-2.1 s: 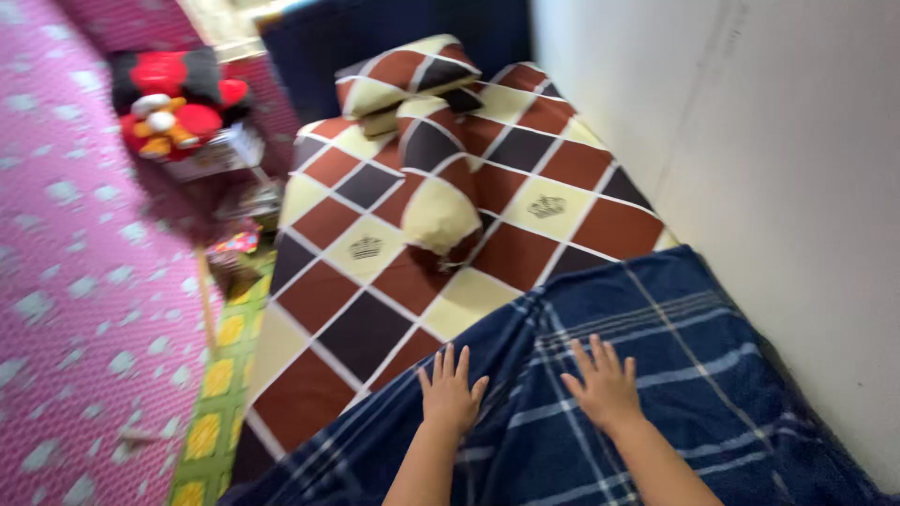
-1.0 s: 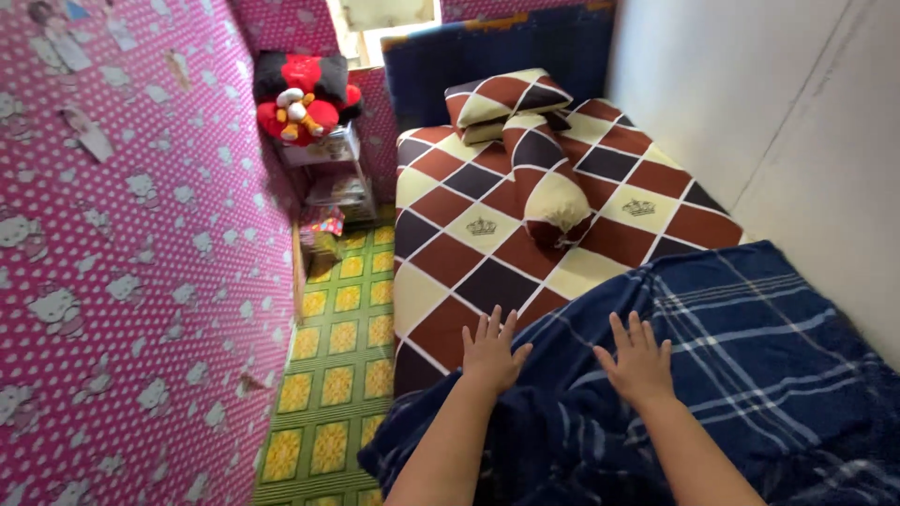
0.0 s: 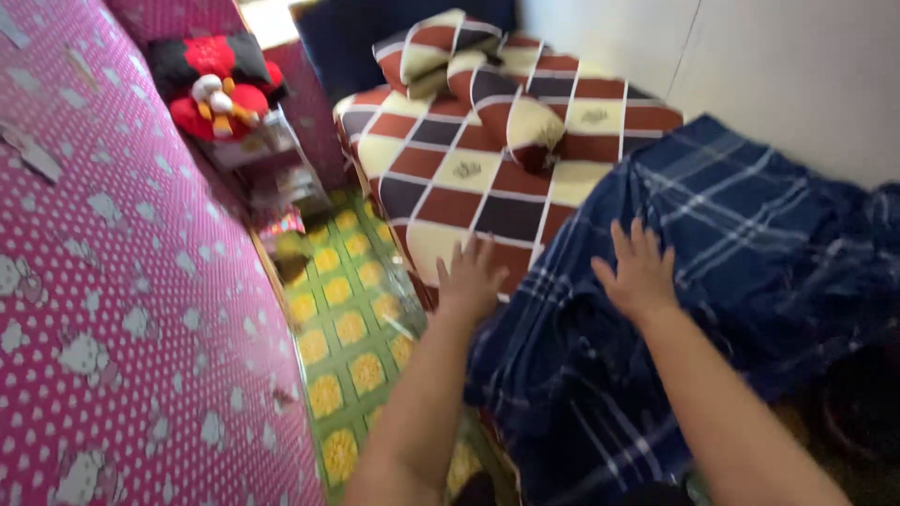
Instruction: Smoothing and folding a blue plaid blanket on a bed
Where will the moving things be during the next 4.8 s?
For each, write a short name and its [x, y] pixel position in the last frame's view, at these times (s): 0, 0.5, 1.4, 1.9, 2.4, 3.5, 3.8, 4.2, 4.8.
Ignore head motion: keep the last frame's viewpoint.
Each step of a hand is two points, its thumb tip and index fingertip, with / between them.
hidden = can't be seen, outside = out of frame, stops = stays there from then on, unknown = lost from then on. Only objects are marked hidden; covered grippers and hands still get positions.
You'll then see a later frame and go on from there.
blue plaid blanket: [668, 302] [668, 302] [668, 302] [593, 262] [588, 246] [550, 228] [569, 240] [557, 229] [559, 232]
left hand: [507, 272]/[491, 238] [506, 288]/[501, 255] [490, 320]/[487, 326] [414, 248]/[414, 256] [432, 274]/[431, 285] [401, 225]/[403, 230] [437, 251]/[428, 252] [402, 232]/[402, 232] [407, 241]/[397, 247]
right hand: [594, 262]/[615, 225] [565, 296]/[589, 264] [517, 378]/[526, 378] [454, 309]/[458, 303] [464, 318]/[477, 306] [423, 265]/[423, 269] [438, 312]/[452, 289] [427, 270]/[440, 268] [414, 297]/[417, 300]

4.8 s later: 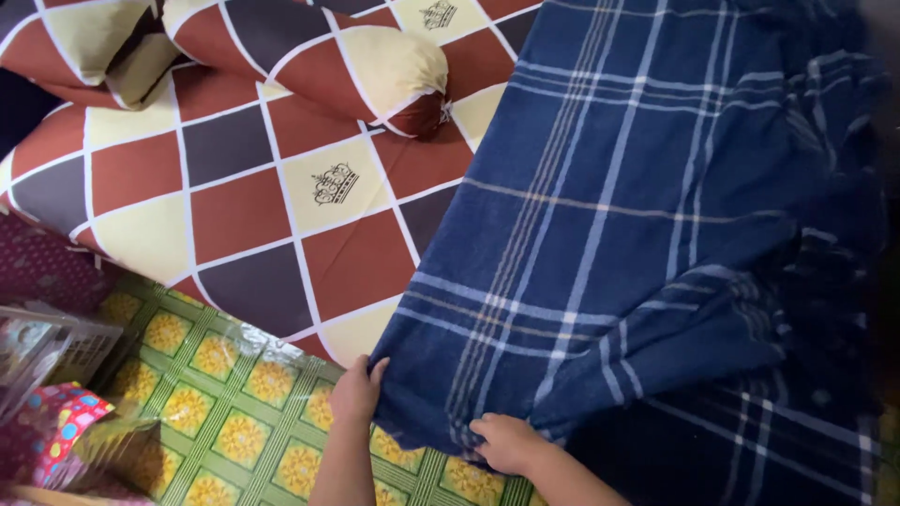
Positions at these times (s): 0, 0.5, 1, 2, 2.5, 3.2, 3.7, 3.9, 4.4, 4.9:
blue plaid blanket: [661, 246] [636, 247] [618, 248] [666, 270] [656, 274] [578, 284] [582, 269] [605, 270] [670, 235] [650, 224]
left hand: [387, 360]/[372, 373] [365, 351]/[367, 355] [456, 349]/[437, 324] [483, 427]/[504, 431] [462, 469]/[462, 471] [397, 363]/[378, 365] [363, 344]/[349, 343] [445, 326]/[430, 303] [438, 273]/[417, 263] [431, 206]/[423, 214]
right hand: [476, 445]/[472, 437] [458, 390]/[461, 377] [480, 388]/[480, 348] [630, 391]/[638, 394] outside [508, 402]/[511, 391] [487, 427]/[483, 380] [504, 378]/[508, 342] [602, 321]/[615, 293] [486, 259]/[492, 231]

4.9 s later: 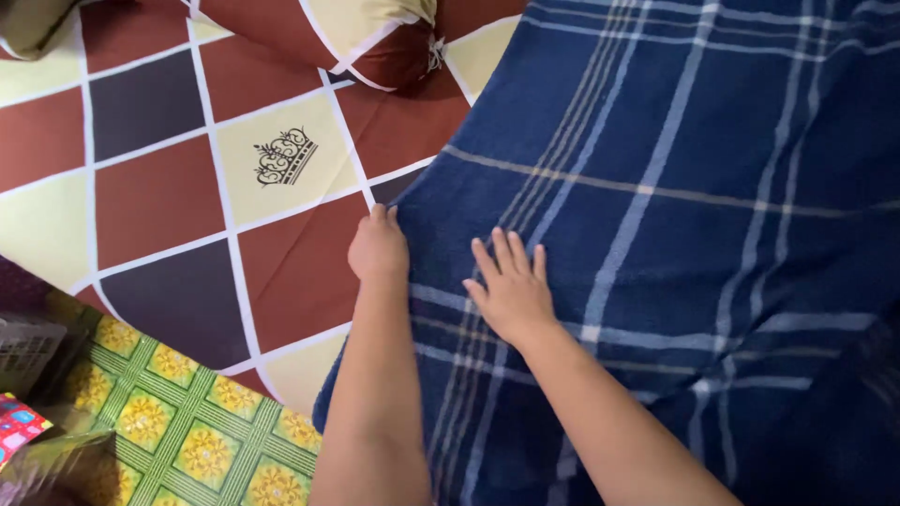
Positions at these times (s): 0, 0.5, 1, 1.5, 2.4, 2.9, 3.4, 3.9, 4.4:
left hand: [395, 208]/[387, 216] [491, 247]/[467, 212] [504, 314]/[467, 277] [739, 382]/[642, 280] outside outside outside outside outside
right hand: [468, 284]/[477, 243] [603, 268]/[629, 234] [673, 357]/[686, 295] outside outside outside outside outside outside

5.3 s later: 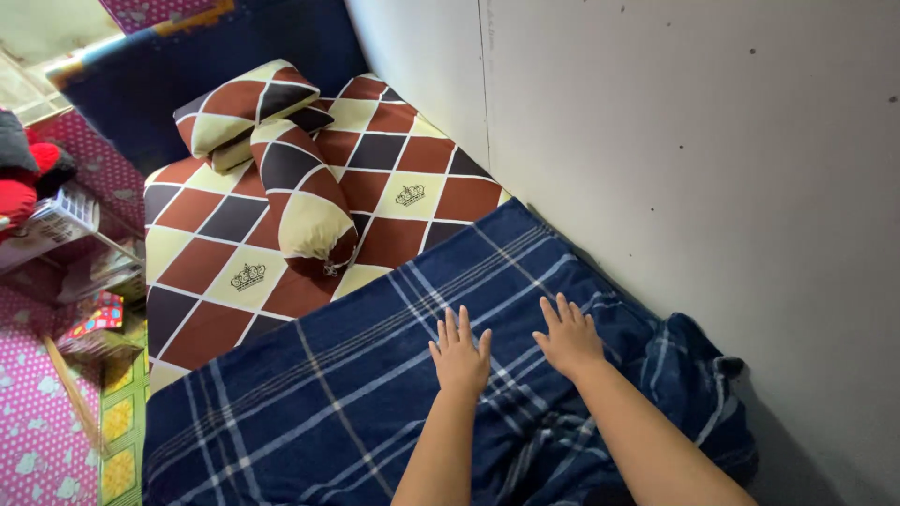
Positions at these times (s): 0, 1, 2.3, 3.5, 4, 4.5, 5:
blue plaid blanket: [450, 401] [450, 401] [483, 359] [525, 337] [527, 335] [516, 328] [459, 386]
left hand: [488, 330]/[462, 309] [544, 301]/[529, 287] [557, 254]/[547, 251] [531, 190]/[525, 192] [544, 205]/[532, 190] [540, 194]/[528, 182] [560, 224]/[546, 208]
right hand: [537, 334]/[545, 301] [566, 295]/[569, 270] [598, 256]/[597, 249] [612, 254]/[619, 249] [564, 247]/[575, 228] [568, 256]/[580, 235] [571, 260]/[582, 237]

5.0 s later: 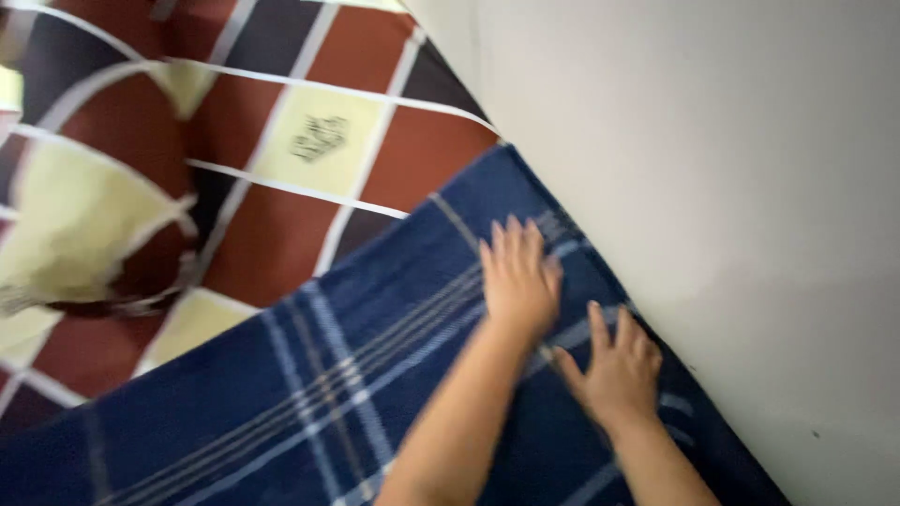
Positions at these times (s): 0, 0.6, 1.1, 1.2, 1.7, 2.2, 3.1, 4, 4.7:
blue plaid blanket: [415, 387] [415, 387] [415, 387] [415, 387] [415, 387] [415, 387] outside outside outside
left hand: [555, 265]/[531, 224] [425, 318]/[398, 277] outside/[330, 494] outside outside outside outside outside outside
right hand: [558, 353]/[593, 305] [564, 362]/[605, 316] outside/[458, 468] outside/[528, 458] outside outside outside outside outside

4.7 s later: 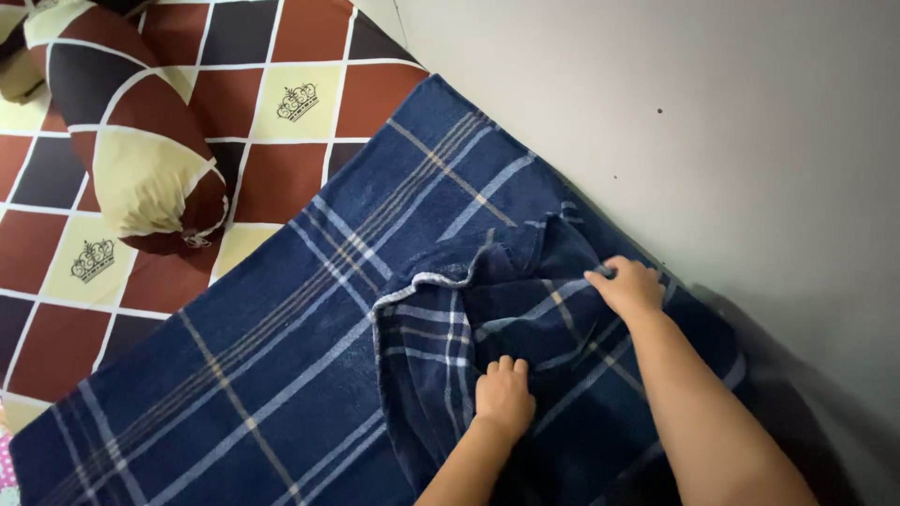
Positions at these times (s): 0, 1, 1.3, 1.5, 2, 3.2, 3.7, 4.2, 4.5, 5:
blue plaid blanket: [415, 344] [415, 337] [409, 337] [414, 334] [418, 338] [387, 359] [389, 347] stops
left hand: [524, 394]/[521, 372] [584, 425]/[586, 426] [572, 385]/[557, 363] [562, 386]/[552, 352] [590, 416]/[570, 353] [365, 308]/[326, 282] [415, 365]/[386, 342] [419, 365]/[389, 346] [416, 367]/[386, 348] [342, 314]/[342, 319]
right hand: [587, 273]/[605, 269] [643, 282]/[647, 277] [642, 292]/[658, 291] [647, 289]/[672, 288] [583, 322]/[597, 287] [506, 252]/[509, 216] [517, 312]/[526, 277] [525, 323]/[531, 284] [523, 326]/[532, 289] [519, 223]/[527, 225]

